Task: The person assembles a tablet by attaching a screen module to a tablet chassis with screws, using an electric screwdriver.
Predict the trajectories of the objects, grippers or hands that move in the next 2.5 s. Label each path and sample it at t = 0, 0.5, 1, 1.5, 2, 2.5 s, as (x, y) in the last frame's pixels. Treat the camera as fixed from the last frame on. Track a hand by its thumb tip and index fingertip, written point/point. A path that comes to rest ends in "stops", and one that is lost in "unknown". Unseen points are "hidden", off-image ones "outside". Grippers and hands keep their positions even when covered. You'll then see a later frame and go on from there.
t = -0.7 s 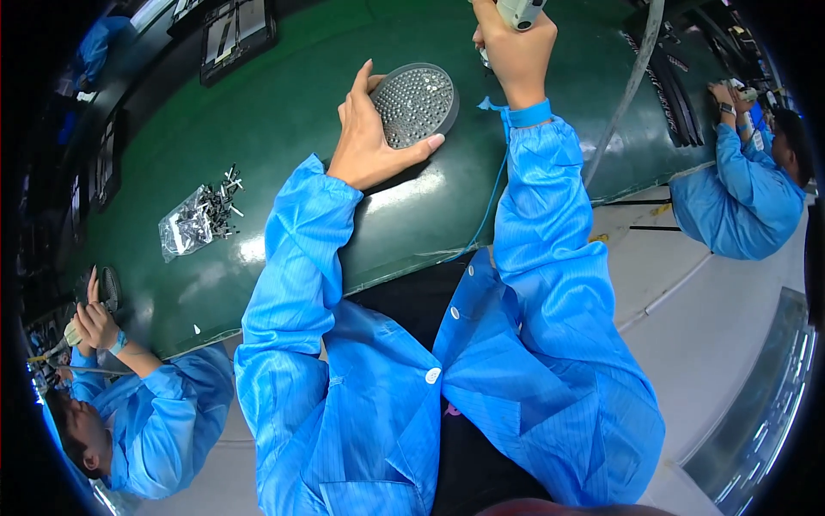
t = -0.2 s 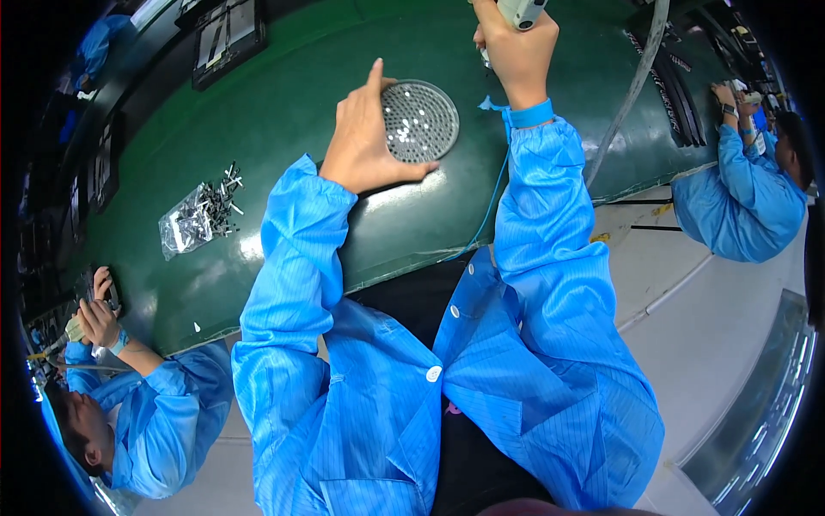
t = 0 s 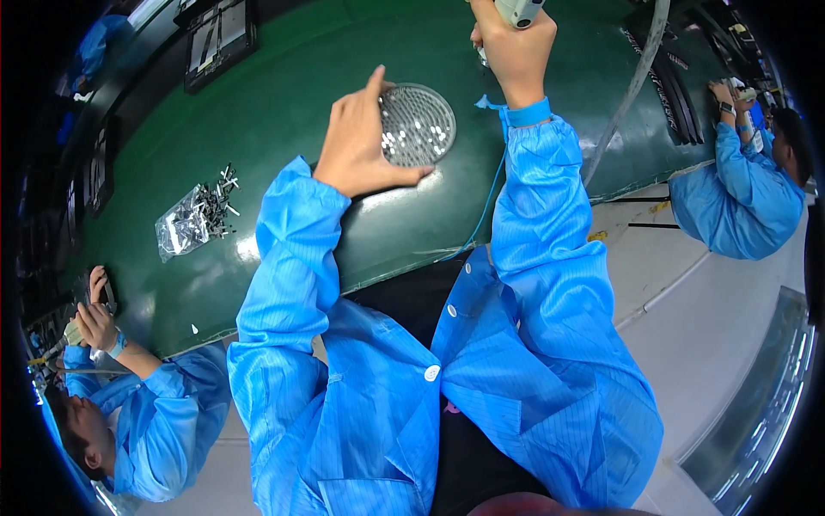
round gray perforated screw tray: (414, 125) (411, 133) (409, 135) (400, 121) (412, 144) (397, 125)
white electric screwdriver: (514, 14) (512, 22) (477, 55) (477, 55) (479, 59) (474, 54)
left hand: (420, 164)/(373, 65) (413, 177)/(377, 75) (410, 182)/(381, 76) (414, 161)/(367, 69) (417, 184)/(387, 89) (405, 170)/(367, 73)
right hand: outside outside/(472, 0) outside/(467, 14) outside/(465, 7) stops

